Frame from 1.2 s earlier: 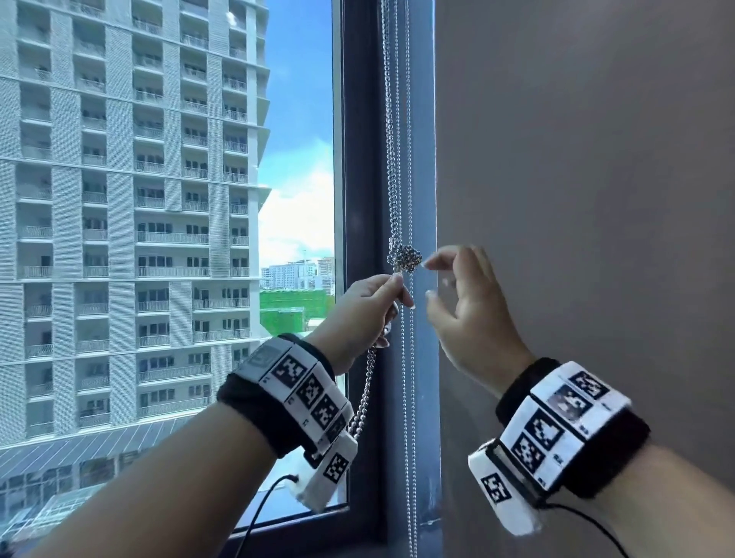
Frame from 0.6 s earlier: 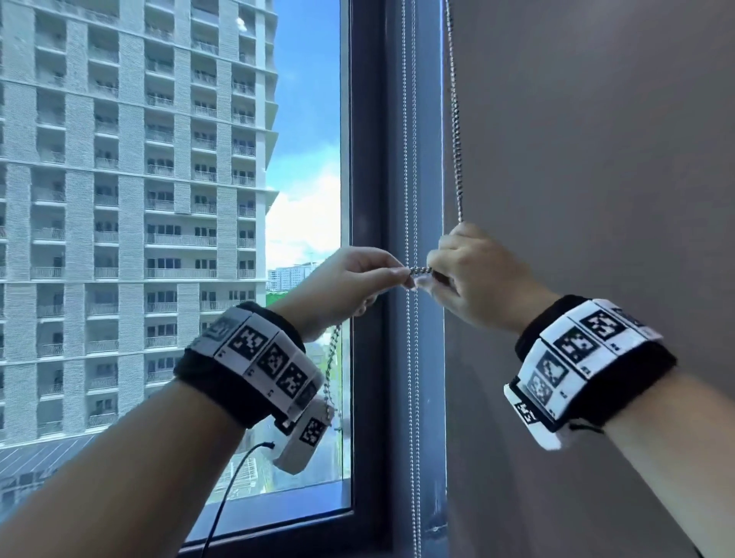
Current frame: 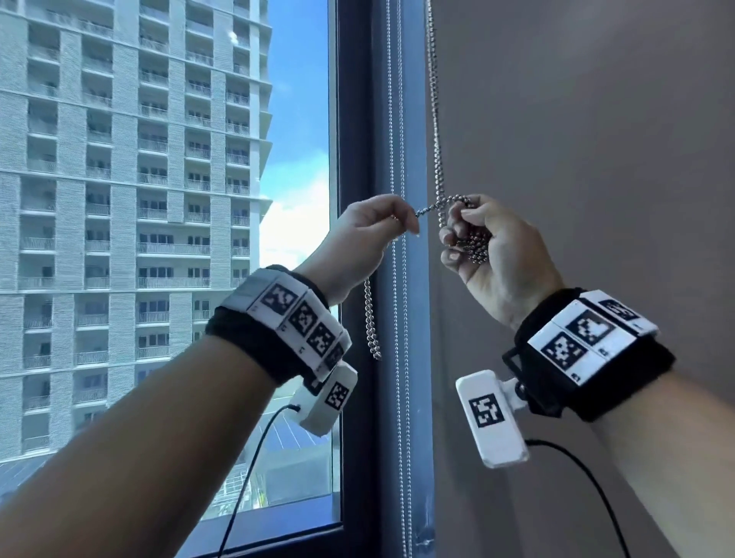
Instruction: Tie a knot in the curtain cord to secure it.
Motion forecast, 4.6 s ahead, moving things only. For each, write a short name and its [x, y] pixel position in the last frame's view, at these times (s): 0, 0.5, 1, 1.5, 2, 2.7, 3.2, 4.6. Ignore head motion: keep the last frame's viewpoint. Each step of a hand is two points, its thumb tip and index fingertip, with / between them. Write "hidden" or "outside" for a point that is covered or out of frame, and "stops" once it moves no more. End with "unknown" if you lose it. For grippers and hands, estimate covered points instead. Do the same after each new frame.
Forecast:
knotted metal bead curtain cord: [469, 242] [462, 247] [425, 247] [431, 244] [427, 239] [433, 240] [438, 228] [419, 261]
left hand: [400, 227]/[416, 232] [438, 216]/[440, 228] [414, 221]/[426, 239] [417, 219]/[417, 238] [421, 224]/[447, 245] [413, 225]/[429, 240] [412, 214]/[426, 230] [448, 255]/[436, 245]
right hand: [463, 216]/[459, 215] [449, 221]/[459, 211] [438, 230]/[419, 237] [412, 219]/[414, 215] [418, 203]/[413, 224] [412, 207]/[409, 233] [445, 178]/[456, 210] [399, 344]/[402, 371]

